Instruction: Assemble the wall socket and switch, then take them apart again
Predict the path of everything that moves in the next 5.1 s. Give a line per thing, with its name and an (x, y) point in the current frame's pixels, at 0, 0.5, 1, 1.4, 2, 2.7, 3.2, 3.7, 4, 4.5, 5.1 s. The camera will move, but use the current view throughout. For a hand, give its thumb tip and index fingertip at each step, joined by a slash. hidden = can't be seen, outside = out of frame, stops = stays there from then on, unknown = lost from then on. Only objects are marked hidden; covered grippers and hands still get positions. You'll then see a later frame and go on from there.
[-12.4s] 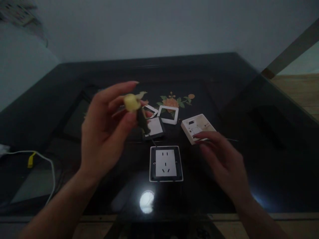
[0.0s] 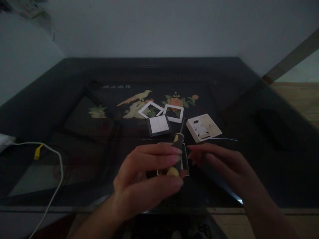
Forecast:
five-hole wall socket in white box: (179, 160) (179, 160) (172, 157) stops
yellow and black screwdriver: (176, 151) (214, 158) (196, 178) (193, 176) (200, 165) (194, 153) (195, 154) stops
white square cover frame: (173, 113) (173, 113) (173, 113) (173, 113) (173, 113) (173, 113) (173, 113) (173, 113) (173, 113) (173, 113) (175, 102)
left hand: (182, 177)/(178, 186) (196, 199)/(215, 197) (161, 179)/(157, 152) (159, 174)/(160, 152) (159, 176)/(155, 149) (161, 174)/(158, 143) (149, 159)/(155, 144) (136, 113)/(141, 111) (141, 119)/(146, 116) (157, 136)/(156, 119) (153, 131)/(154, 119)
right hand: (204, 155)/(191, 149) (211, 154)/(205, 153) (195, 169)/(191, 169) (192, 168)/(190, 173) (197, 162)/(196, 162) (190, 150)/(190, 147) (198, 149)/(197, 145) (201, 132)/(197, 131) (192, 120)/(189, 117) (170, 116)/(168, 109) (174, 115)/(173, 95)

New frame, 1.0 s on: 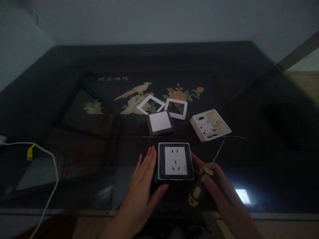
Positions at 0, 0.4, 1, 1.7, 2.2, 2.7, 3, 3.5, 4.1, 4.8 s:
yellow and black screwdriver: (202, 183) (199, 181) (207, 169) (199, 152) (200, 154) (202, 159) stops
white square cover frame: (175, 108) (175, 108) (175, 108) (175, 108) (175, 108) (175, 108) (175, 108) (175, 108) (179, 96) (165, 150)
left hand: (163, 181)/(158, 153) (161, 176)/(162, 153) (161, 177)/(156, 150) (162, 174)/(159, 143) (150, 160)/(156, 144) (134, 109)/(139, 106) (139, 115)/(145, 111) (158, 133)/(157, 115) (153, 129)/(155, 116) (153, 136)/(160, 129)
right hand: (201, 173)/(195, 172) (198, 172)/(195, 176) (204, 165)/(202, 164) (194, 149)/(193, 145) (204, 149)/(203, 144) (210, 132)/(205, 130) (198, 117)/(194, 113) (172, 111)/(170, 103) (177, 110)/(176, 88) (197, 133)/(191, 119)

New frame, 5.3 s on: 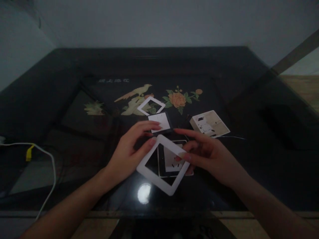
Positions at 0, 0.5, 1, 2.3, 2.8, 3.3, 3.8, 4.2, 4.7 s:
white square cover frame: (164, 165) (175, 141) (176, 158) (175, 159) stops
left hand: (155, 139)/(160, 132) (167, 161)/(165, 122) (165, 179)/(172, 138) (166, 176)/(170, 144) (166, 178)/(169, 143) (167, 176)/(169, 142) (167, 177)/(169, 143) (168, 177)/(169, 143) (164, 166)/(170, 139)
right hand: (180, 157)/(173, 131) (187, 153)/(189, 119) (190, 175)/(183, 140) (186, 176)/(177, 145) (182, 174)/(178, 140) (182, 173)/(177, 142) (181, 174)/(175, 142) (181, 174)/(174, 140) (182, 170)/(174, 141)

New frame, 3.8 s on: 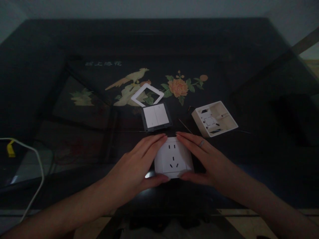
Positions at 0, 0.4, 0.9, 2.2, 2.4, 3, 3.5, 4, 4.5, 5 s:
five-hole wall socket in white box: (173, 158) (174, 157) (173, 159) (210, 134) (254, 84) (229, 89) (233, 87) stops
white square cover frame: (173, 157) (174, 157) (172, 158) (215, 134) (257, 81) (232, 86) (236, 84) stops
empty white mounting box: (215, 119) (215, 119) (215, 119) (215, 119) (215, 119) (215, 119) (215, 119) (213, 119) (186, 140) (177, 158)
left hand: (165, 175)/(167, 139) (166, 176)/(167, 139) (162, 164)/(168, 134) (158, 165)/(162, 136) (160, 157)/(176, 147) (159, 151)/(173, 145) (160, 152)/(173, 144) (163, 157)/(176, 155) (169, 168)/(164, 127) (164, 175)/(171, 133)
right hand: (180, 172)/(175, 138) (180, 172)/(174, 136) (181, 168)/(174, 137) (212, 154)/(229, 110) (245, 100)/(264, 68) (235, 88)/(231, 81) (252, 81)/(251, 70) (221, 117)/(215, 110) (201, 129)/(192, 117) (187, 179)/(176, 132)

